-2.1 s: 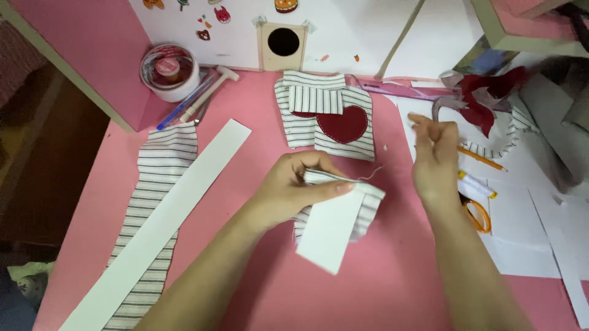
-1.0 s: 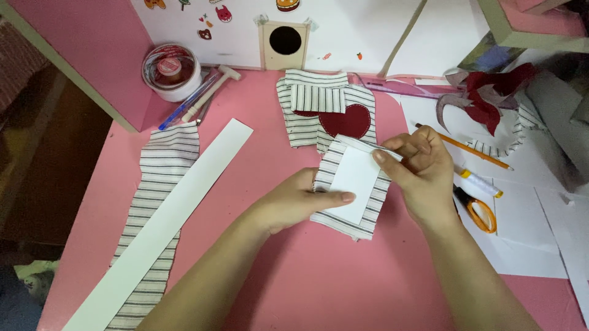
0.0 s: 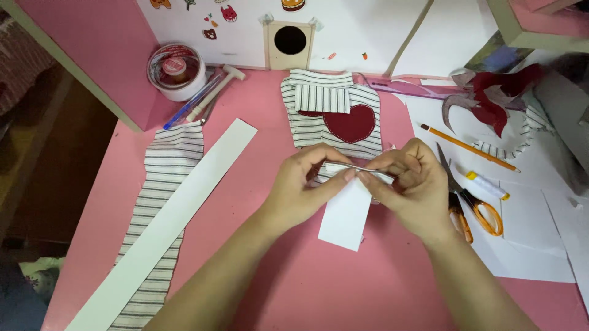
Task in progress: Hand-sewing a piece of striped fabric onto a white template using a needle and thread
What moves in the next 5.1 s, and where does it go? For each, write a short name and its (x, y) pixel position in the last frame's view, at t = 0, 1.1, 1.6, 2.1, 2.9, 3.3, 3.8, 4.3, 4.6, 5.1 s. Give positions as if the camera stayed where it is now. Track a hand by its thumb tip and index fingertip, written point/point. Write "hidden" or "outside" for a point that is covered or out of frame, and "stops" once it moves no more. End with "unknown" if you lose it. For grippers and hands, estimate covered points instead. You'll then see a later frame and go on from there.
left hand: (355, 178)/(353, 167) (357, 181)/(353, 166) (358, 179)/(353, 166) (357, 174)/(355, 165) (357, 175)/(358, 169) (356, 183)/(358, 181) (354, 181)/(359, 182) (359, 178)/(359, 174) stops
right hand: (361, 180)/(405, 172) (358, 183)/(401, 177) (364, 180)/(406, 176) (369, 178)/(415, 166) (403, 143)/(385, 157) (409, 147)/(398, 141) (401, 166)/(398, 163) (369, 183)/(375, 178) (369, 182)/(372, 179) (418, 158)/(408, 136)

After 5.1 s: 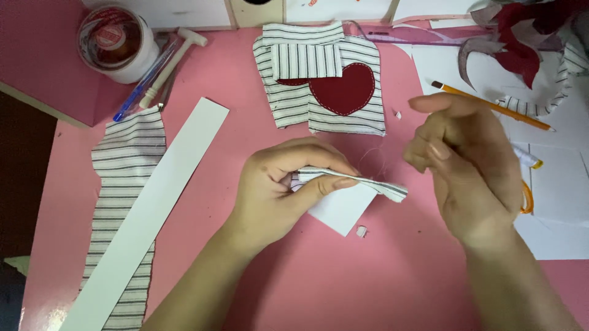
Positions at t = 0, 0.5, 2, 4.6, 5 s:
striped fabric piece with white card template: (347, 196) (352, 198) (328, 222) (308, 183) (319, 205)
sewing needle with white thread: hidden (386, 169) (362, 180) hidden (339, 173)
left hand: (350, 179)/(354, 172) (347, 183)/(354, 186) (350, 188)/(349, 179) (312, 147)/(312, 136) (327, 165)/(329, 156)
right hand: (435, 144)/(420, 110) (399, 151)/(395, 163) (373, 166)/(367, 175) unknown

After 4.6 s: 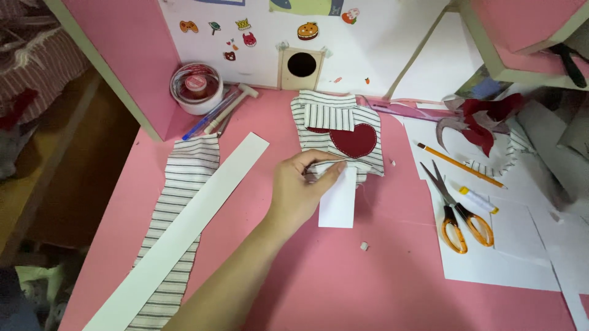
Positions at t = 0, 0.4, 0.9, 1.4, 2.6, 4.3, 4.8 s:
striped fabric piece with white card template: (339, 189) (348, 200) (353, 196) (351, 194) (299, 152) (335, 182) (337, 213)
left hand: (344, 166)/(344, 160) (356, 175)/(356, 171) (360, 175)/(361, 169) (354, 178)/(358, 175) (299, 142)/(300, 139) (338, 174)/(341, 171) (351, 199)/(350, 187)

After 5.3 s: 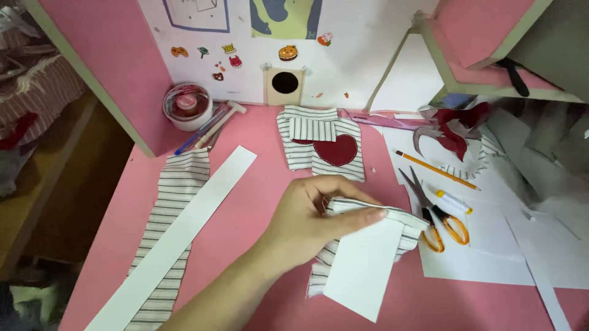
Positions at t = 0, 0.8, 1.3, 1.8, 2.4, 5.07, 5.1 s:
striped fabric piece with white card template: (366, 253) (344, 229) (347, 218) (352, 216) (351, 215) (335, 223) (334, 223)
left hand: (381, 218)/(376, 203) (345, 204)/(343, 203) (346, 205)/(348, 202) (345, 207)/(352, 205) (348, 208)/(351, 205) (336, 199)/(335, 193) (337, 199)/(336, 194)
right hand: (535, 195)/(516, 172) (353, 207)/(351, 208) (377, 195)/(365, 176) (377, 188)/(370, 200) (379, 187)/(368, 201) unknown

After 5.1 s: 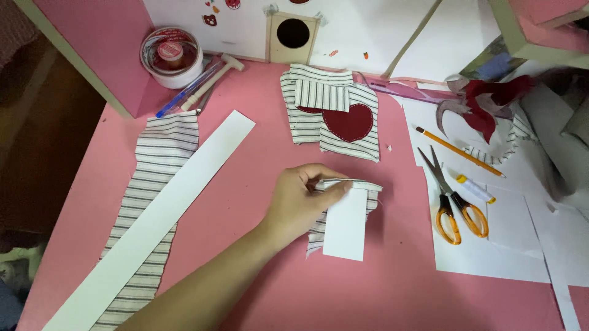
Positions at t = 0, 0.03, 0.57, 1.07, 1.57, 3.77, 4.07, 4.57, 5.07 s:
striped fabric piece with white card template: (345, 216) (345, 216) (354, 223) (355, 220) (350, 206) (356, 220) (357, 225) (361, 217) (379, 213)
sewing needle with white thread: hidden hidden (372, 199) (372, 197) (360, 181) hidden hidden hidden hidden
left hand: (349, 187)/(348, 180) (350, 188)/(348, 181) (361, 196)/(363, 188) (363, 198)/(358, 196) (348, 191)/(352, 185) (362, 197)/(359, 189) (364, 197)/(359, 195) (362, 195)/(361, 192) (367, 205)/(376, 199)

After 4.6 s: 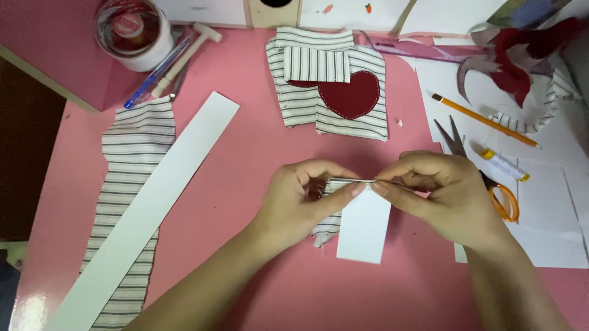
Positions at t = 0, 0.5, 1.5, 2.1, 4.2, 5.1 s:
striped fabric piece with white card template: (361, 215) (380, 216) (392, 203) (377, 233) (349, 210) (356, 224)
sewing needle with white thread: hidden hidden (399, 214) (384, 219) hidden (377, 197)
left hand: (361, 190)/(359, 185) (366, 205)/(376, 198) (370, 202)/(381, 200) (377, 212)/(374, 209) (339, 179)/(341, 168) (358, 198)/(358, 190)
right hand: (375, 187)/(375, 189) (430, 168)/(416, 182) (433, 189)/(404, 202) (392, 188)/(386, 205) unknown

